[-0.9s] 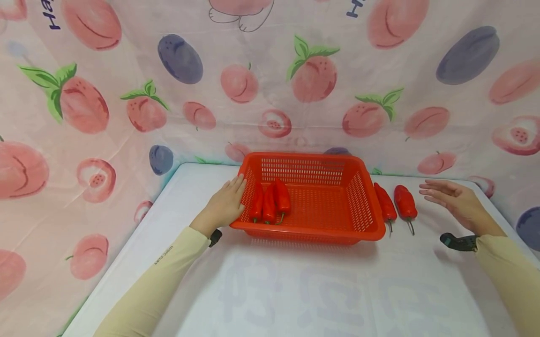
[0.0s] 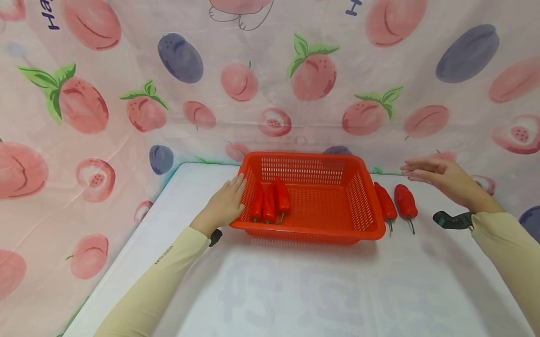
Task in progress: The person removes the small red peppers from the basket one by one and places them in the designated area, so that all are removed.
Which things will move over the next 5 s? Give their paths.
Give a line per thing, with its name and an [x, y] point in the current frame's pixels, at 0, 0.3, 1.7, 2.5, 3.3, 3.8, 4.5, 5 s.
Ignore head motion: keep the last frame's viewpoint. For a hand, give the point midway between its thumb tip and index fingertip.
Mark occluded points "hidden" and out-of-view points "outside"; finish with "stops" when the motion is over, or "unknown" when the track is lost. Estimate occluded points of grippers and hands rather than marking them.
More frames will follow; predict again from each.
right hand: [408, 168] [399, 165] [344, 154] [321, 156] [302, 163] [294, 167] [288, 173] [289, 177]

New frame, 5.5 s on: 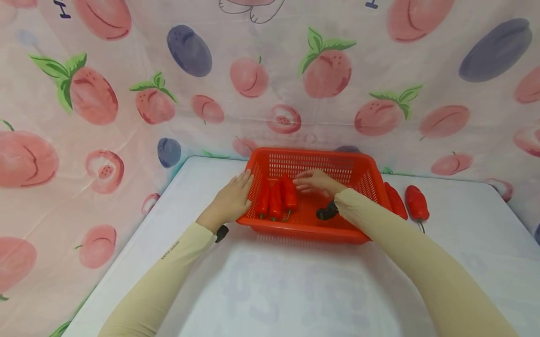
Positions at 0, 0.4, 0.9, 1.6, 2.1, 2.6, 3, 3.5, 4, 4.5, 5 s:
small red pepper: [289, 193] [289, 193] [289, 193] [289, 194] [290, 195] [291, 195] [295, 194] [299, 194] [300, 193] [299, 189] [298, 186]

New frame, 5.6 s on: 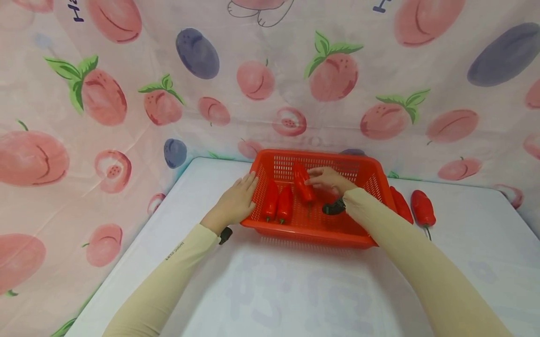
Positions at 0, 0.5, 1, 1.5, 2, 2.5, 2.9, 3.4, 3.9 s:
small red pepper: [303, 183] [303, 177] [305, 167] [311, 161] [320, 159] [334, 156] [351, 155] [372, 154] [391, 156]
right hand: [307, 176] [308, 171] [309, 163] [314, 158] [323, 155] [338, 154] [356, 153] [377, 149] [398, 151]

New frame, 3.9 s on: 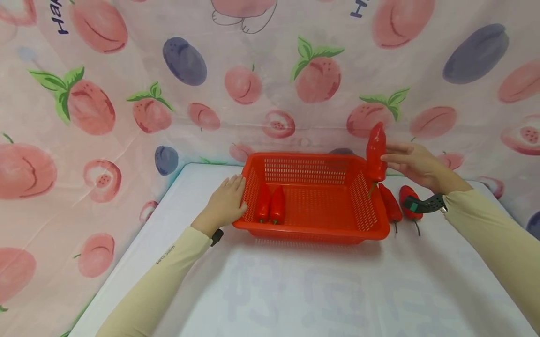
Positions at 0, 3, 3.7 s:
small red pepper: [376, 154] [437, 204] [435, 205]
right hand: [382, 149] [443, 198] [441, 199]

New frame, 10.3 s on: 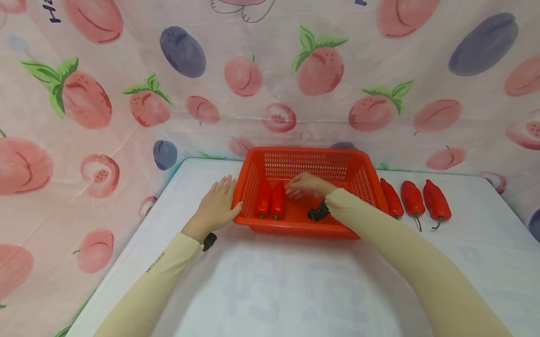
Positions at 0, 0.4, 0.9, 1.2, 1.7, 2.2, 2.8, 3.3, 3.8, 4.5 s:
small red pepper: [278, 200] [278, 200] [278, 201] [278, 200] [277, 201] [276, 201] [278, 200] [279, 197] [281, 193] [282, 181]
right hand: [287, 189] [285, 193] [282, 195] [281, 195] [279, 197] [279, 194] [278, 191] [281, 189] [282, 186] [285, 174]

